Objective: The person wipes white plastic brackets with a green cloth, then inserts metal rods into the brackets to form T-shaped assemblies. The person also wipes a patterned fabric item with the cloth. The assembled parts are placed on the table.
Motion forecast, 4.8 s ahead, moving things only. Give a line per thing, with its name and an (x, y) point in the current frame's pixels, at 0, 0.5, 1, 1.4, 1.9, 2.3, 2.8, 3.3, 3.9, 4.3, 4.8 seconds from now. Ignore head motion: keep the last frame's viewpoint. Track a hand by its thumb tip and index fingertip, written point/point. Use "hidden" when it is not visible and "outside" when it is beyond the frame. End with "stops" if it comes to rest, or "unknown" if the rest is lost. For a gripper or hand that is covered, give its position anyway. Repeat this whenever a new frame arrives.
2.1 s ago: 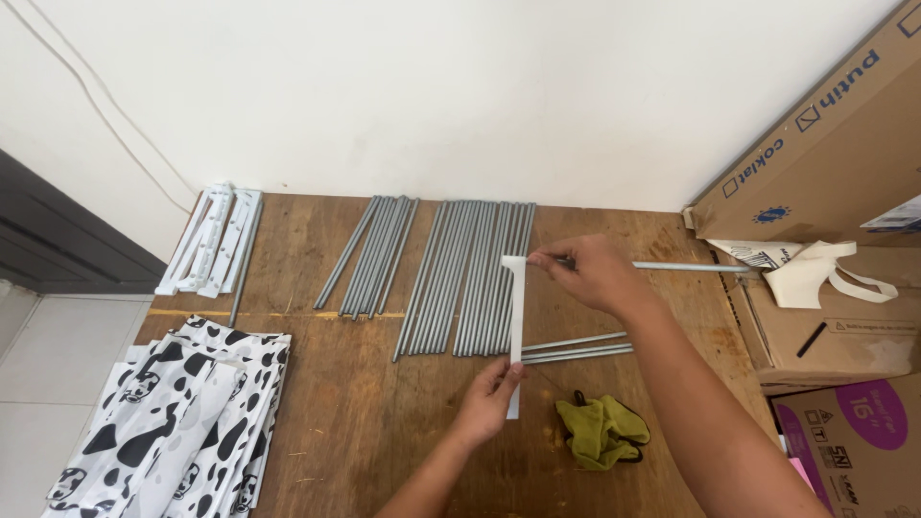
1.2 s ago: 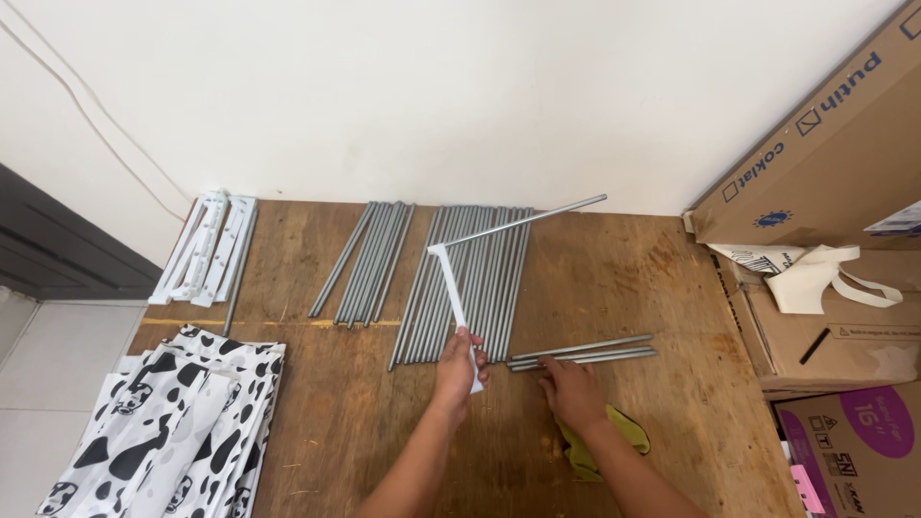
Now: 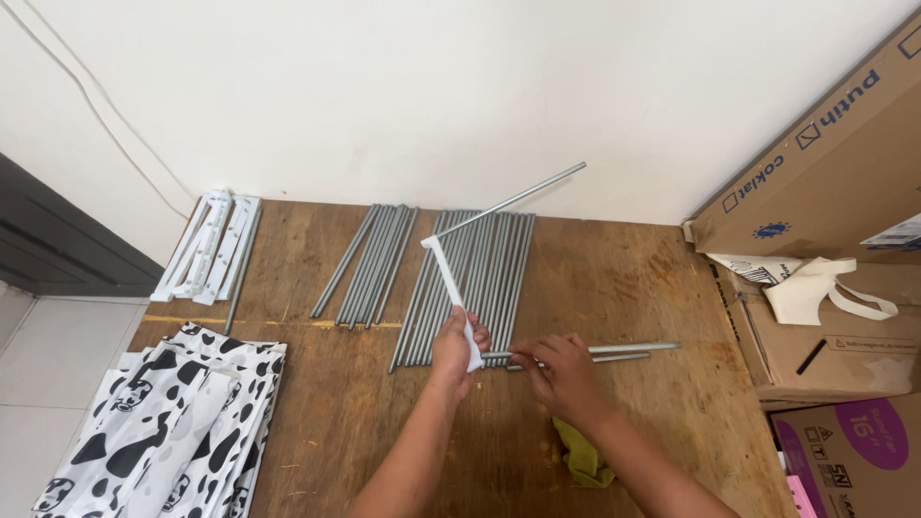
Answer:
white plastic bracket: (452, 295) (457, 278) (466, 274) (482, 285) (495, 282) (496, 289) (457, 277) stops
grey metal rod: (511, 200) (532, 188) (543, 213) (555, 245) (559, 242) (563, 246) (591, 247) stops
grey metal rod: (583, 350) (591, 333) (572, 347) (574, 348) (575, 347) (573, 346) (573, 333) (606, 347) stops
white plastic bracket: hidden hidden hidden hidden hidden hidden hidden hidden (186, 250) (198, 236) (217, 252)
left hand: (453, 307)/(472, 319) (462, 297)/(477, 317) (472, 300)/(470, 310) (487, 333)/(475, 324) (496, 337)/(473, 324) (486, 344)/(472, 343) (384, 353)/(386, 350) (275, 332)/(278, 328) (193, 299)/(189, 302) (190, 281)/(200, 297) (202, 281)/(218, 296)
right hand: (517, 361)/(512, 352) (515, 357)/(508, 350) (498, 358)/(497, 352) (503, 344)/(502, 340) (519, 340)/(514, 335) (531, 341)/(533, 328) (496, 335)/(501, 327) (337, 313)/(341, 305) (207, 308)/(201, 297) (201, 297)/(204, 287) (231, 314)/(216, 302)

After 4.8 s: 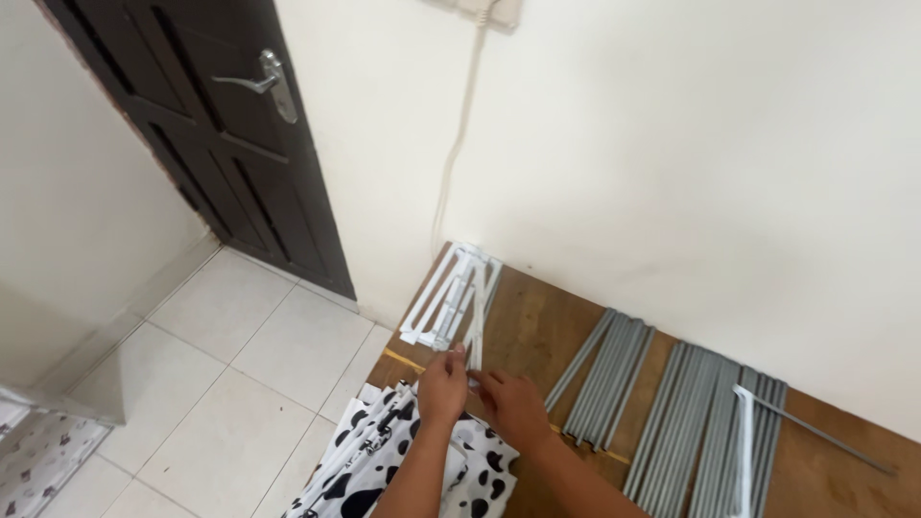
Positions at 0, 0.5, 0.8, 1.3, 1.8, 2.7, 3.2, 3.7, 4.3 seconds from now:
white plastic bracket: (478, 319) (593, 416) (674, 459) (701, 494) outside outside outside outside outside
left hand: (461, 347)/(460, 360) (605, 479)/(599, 471) outside/(659, 511) outside outside outside outside outside outside
right hand: (482, 395)/(471, 376) outside outside outside outside outside outside outside outside

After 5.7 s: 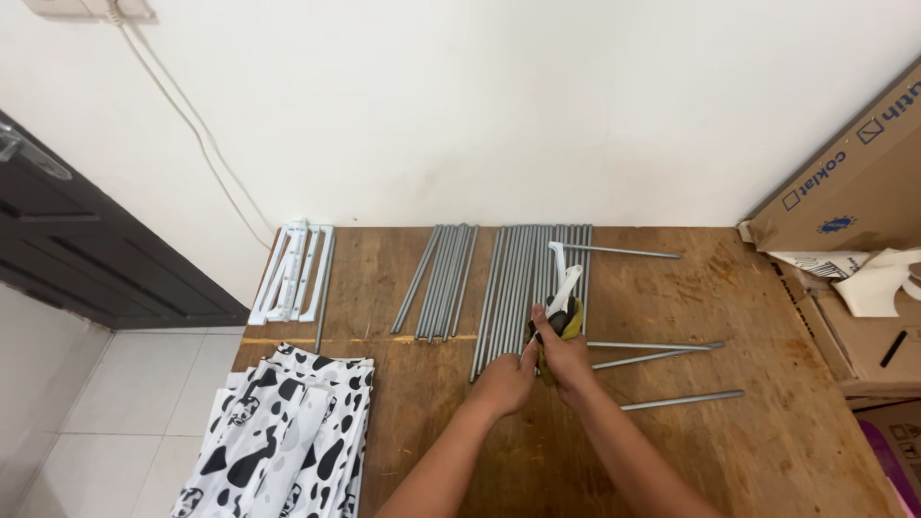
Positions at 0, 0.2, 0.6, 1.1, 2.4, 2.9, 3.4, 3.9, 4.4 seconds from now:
white plastic bracket: (555, 308) (546, 344) (547, 326) (552, 342) (560, 328) (563, 345) (552, 315) (556, 335) (543, 299)
green and black cloth: (561, 324) (575, 323) (551, 343) (568, 315) (573, 331) (607, 297) (562, 322) (576, 294) (555, 299)
left hand: (535, 342)/(526, 372) (533, 351)/(520, 392) (533, 337)/(527, 382) (538, 354)/(527, 401) (541, 335)/(547, 380) (538, 363)/(524, 406) (537, 339)/(535, 384) (544, 348)/(541, 396) (526, 347)/(542, 381)
right hand: (536, 312)/(537, 324) (568, 291)/(557, 315) (571, 305)/(547, 329) (592, 281)/(558, 303) (556, 313)/(554, 333) (620, 269)/(602, 286) (554, 301)/(546, 328) (566, 274)/(561, 294) (536, 288)/(542, 308)

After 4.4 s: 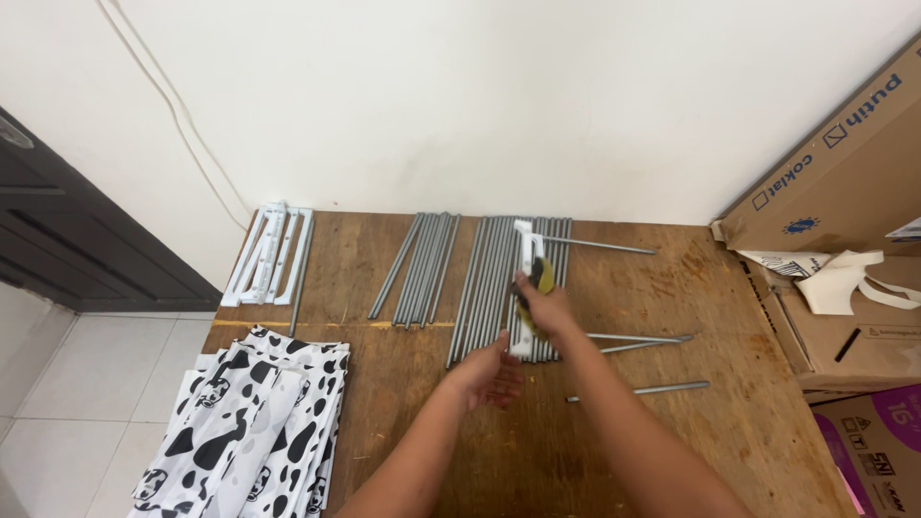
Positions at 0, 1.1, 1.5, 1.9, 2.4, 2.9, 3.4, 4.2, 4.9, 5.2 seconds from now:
white plastic bracket: (524, 288) (500, 323) (500, 303) (469, 287) (538, 331) (529, 327) (542, 332) (538, 321) stops
green and black cloth: (535, 288) (522, 324) (520, 328) (533, 330) (577, 293) (561, 304) (598, 297) (555, 310) (557, 311) (574, 294)
left hand: (504, 333)/(518, 367) (494, 291)/(506, 312) (504, 291)/(520, 291) (467, 277)/(483, 276) (534, 337)/(541, 315) (522, 338)/(510, 331) (524, 339)/(510, 379) (526, 330)/(515, 369) (527, 322)/(521, 366) (522, 328)/(509, 377)
right hand: (518, 277)/(522, 297) (497, 316)/(492, 333) (498, 323)/(494, 325) (525, 317)/(520, 340) (588, 268)/(559, 289) (554, 286)/(543, 298) (620, 268)/(587, 283) (557, 287)/(541, 309) (552, 290)/(540, 309) (584, 270)/(565, 287)

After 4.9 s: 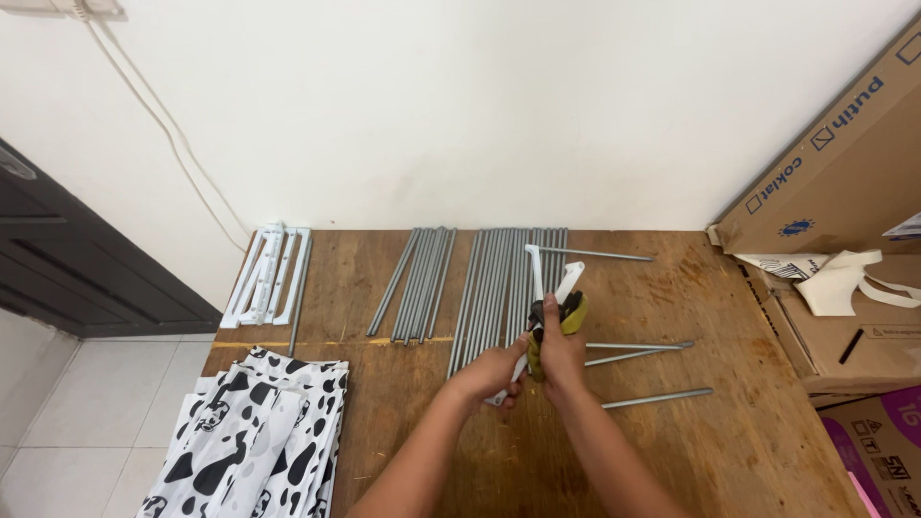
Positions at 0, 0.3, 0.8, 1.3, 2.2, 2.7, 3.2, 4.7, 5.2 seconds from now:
white plastic bracket: (535, 335) (538, 333) (528, 304) (513, 331) (492, 307) (477, 299) (527, 318) (500, 338) (516, 343)
green and black cloth: (555, 321) (572, 302) (537, 314) (528, 326) (515, 341) (524, 344) (540, 303) (557, 321) (568, 313)
left hand: (526, 333)/(522, 378) (521, 340)/(510, 390) (508, 312)/(502, 355) (485, 305)/(505, 321) (495, 313)/(504, 321) (473, 304)/(495, 309) (516, 319)/(516, 296) (494, 339)/(499, 340) (520, 347)/(519, 331)
right hand: (550, 299)/(539, 319) (581, 279)/(563, 296) (532, 289)/(520, 312) (510, 317)/(498, 325) (492, 337)/(492, 359) (527, 326)/(507, 350) (545, 292)/(536, 297) (573, 300)/(544, 318) (580, 288)/(548, 291)

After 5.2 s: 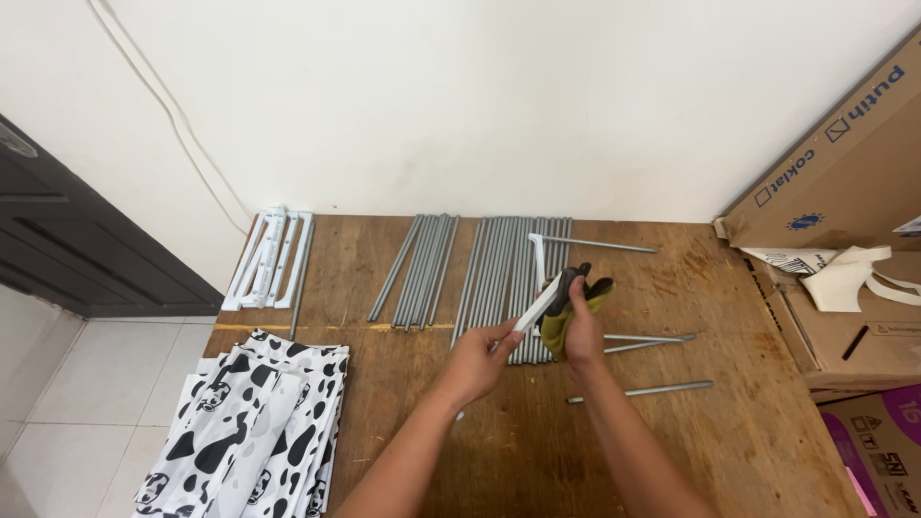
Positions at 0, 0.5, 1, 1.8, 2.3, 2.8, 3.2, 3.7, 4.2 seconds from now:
white plastic bracket: (515, 332) (509, 334) (510, 353) (497, 347) (506, 351) (528, 335) (531, 302) (464, 298) (503, 307)
green and black cloth: (568, 304) (561, 311) (550, 320) (526, 324) (541, 311) (568, 300) (537, 320) (535, 332) (537, 340)
left hand: (520, 336)/(518, 321) (517, 333)/(517, 323) (517, 334)/(513, 369) (500, 316)/(499, 360) (510, 323)/(500, 371) (511, 358)/(500, 384) (515, 332)/(517, 374) (478, 314)/(477, 323) (495, 321)/(506, 340)
right hand: (581, 279)/(549, 282) (583, 279)/(546, 278) (570, 293)/(534, 296) (526, 302)/(520, 317) (546, 283)/(524, 302) (566, 275)/(560, 281) (532, 296)/(519, 320) (551, 291)/(532, 302) (569, 268)/(552, 265)

